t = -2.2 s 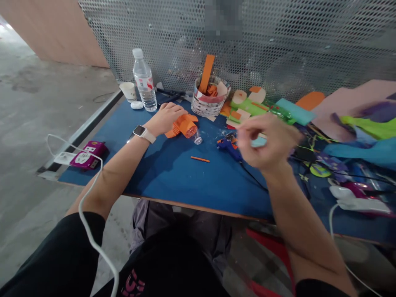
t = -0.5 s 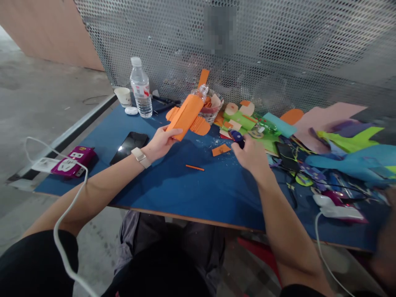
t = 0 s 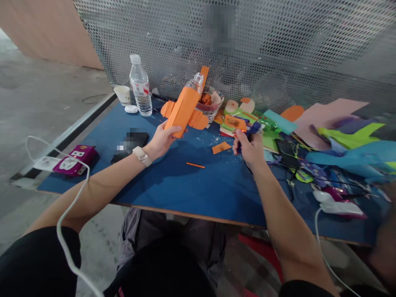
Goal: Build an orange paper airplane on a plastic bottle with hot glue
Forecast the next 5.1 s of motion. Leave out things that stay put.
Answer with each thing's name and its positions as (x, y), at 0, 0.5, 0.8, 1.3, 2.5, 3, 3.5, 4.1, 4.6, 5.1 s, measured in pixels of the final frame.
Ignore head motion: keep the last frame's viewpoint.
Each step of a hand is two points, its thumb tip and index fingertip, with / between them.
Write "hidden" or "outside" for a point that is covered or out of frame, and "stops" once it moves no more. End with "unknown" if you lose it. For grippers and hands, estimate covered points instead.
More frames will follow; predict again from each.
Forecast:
plastic bottle airplane with orange paper wings: (184, 109) (186, 110) (188, 111) (189, 111) (192, 112) (192, 113) stops
blue and orange hot glue gun: (245, 129) (248, 125) (247, 127) (238, 132) (226, 137) (227, 136) (230, 135) (234, 133) (235, 132) (239, 131)
left hand: (183, 129)/(182, 121) (185, 131)/(180, 123) (187, 132)/(182, 124) (188, 134)/(182, 125) (190, 135)/(185, 127) (191, 136)/(186, 126) stops
right hand: (234, 127)/(236, 140) (249, 122)/(240, 133) (247, 126)/(240, 131) (234, 132)/(229, 143) (220, 138)/(221, 153) (221, 138)/(227, 156) (224, 135)/(227, 153) (228, 132)/(229, 150) (229, 130)/(230, 148) (230, 129)/(230, 143)

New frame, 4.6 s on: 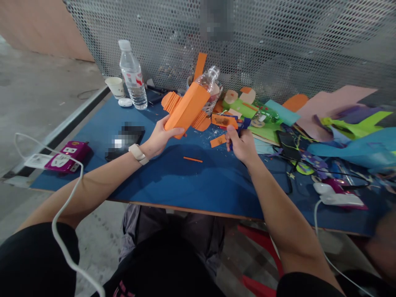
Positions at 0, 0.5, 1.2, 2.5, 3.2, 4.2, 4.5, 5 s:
plastic bottle airplane with orange paper wings: (189, 106) (190, 106) (187, 104) (187, 103) (187, 103) (198, 113) (200, 115) (201, 119)
blue and orange hot glue gun: (233, 122) (237, 122) (229, 143) (227, 144) (226, 148) (226, 148) (226, 148) hidden
thin rolled orange paper stick: (192, 159) (192, 159) (192, 159) (192, 159) (191, 159) (221, 133) (220, 135) (219, 136)
left hand: (187, 131)/(182, 120) (187, 132)/(182, 120) (186, 129)/(181, 118) (186, 129)/(179, 118) (186, 129)/(180, 118) (193, 140)/(190, 126) (194, 142)/(192, 127) (196, 144)/(194, 131)
right hand: (227, 122)/(229, 141) (228, 121)/(228, 136) (227, 150)/(231, 142) (231, 152)/(226, 145) (193, 159)/(191, 156) (216, 132)/(218, 132) (215, 135)/(220, 135) (213, 134)/(222, 131)

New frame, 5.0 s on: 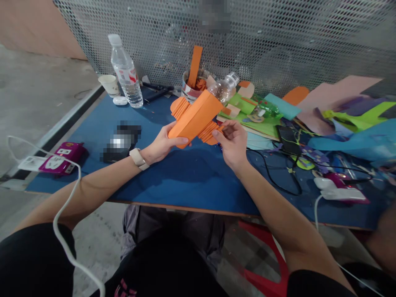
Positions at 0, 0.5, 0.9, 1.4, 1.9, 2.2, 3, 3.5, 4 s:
right hand: (209, 131)/(220, 128) (209, 131)/(210, 137) (210, 130)/(211, 137) (204, 134)/(205, 137) (209, 130)/(210, 137) (208, 133)/(212, 122) (208, 131)/(214, 120) (202, 136)/(208, 122) (203, 135)/(204, 135)

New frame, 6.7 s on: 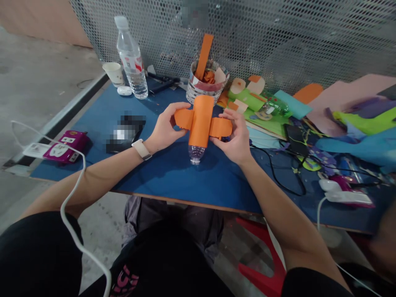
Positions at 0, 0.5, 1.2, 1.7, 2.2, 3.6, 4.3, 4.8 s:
plastic bottle airplane with orange paper wings: (200, 126) (203, 126) (203, 123) (204, 123) (203, 126) (182, 108) (185, 106) (188, 106)
left hand: (192, 132)/(190, 107) (194, 129)/(185, 111) (194, 121)/(185, 121) (193, 119)/(187, 121) (189, 123)/(187, 117) (173, 110)/(165, 108) (177, 112)/(170, 112) (181, 114)/(175, 113)
right hand: (207, 139)/(222, 111) (209, 137)/(224, 112) (218, 124)/(219, 119) (216, 123)/(217, 127) (213, 124)/(217, 124) (197, 142)/(200, 135) (197, 140)/(204, 129) (201, 136)/(205, 127)

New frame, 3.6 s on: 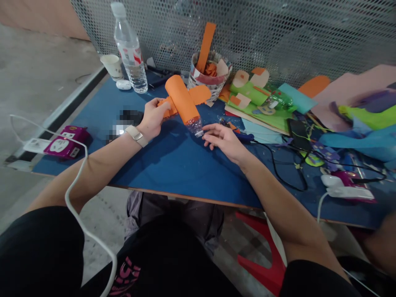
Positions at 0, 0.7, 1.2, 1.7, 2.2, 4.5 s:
plastic bottle airplane with orange paper wings: (183, 102) (186, 100) (189, 100) (191, 98) (189, 99) (194, 101)
left hand: (174, 105)/(166, 102) (178, 106)/(171, 106) (182, 109)/(176, 107) (180, 111)/(175, 105) (183, 107)/(177, 106) (178, 125)/(186, 116)
right hand: (199, 137)/(202, 130) (199, 135)/(205, 124) (202, 131)/(207, 122) (203, 130)/(207, 119) (201, 132)/(208, 119) (216, 127)/(231, 120)

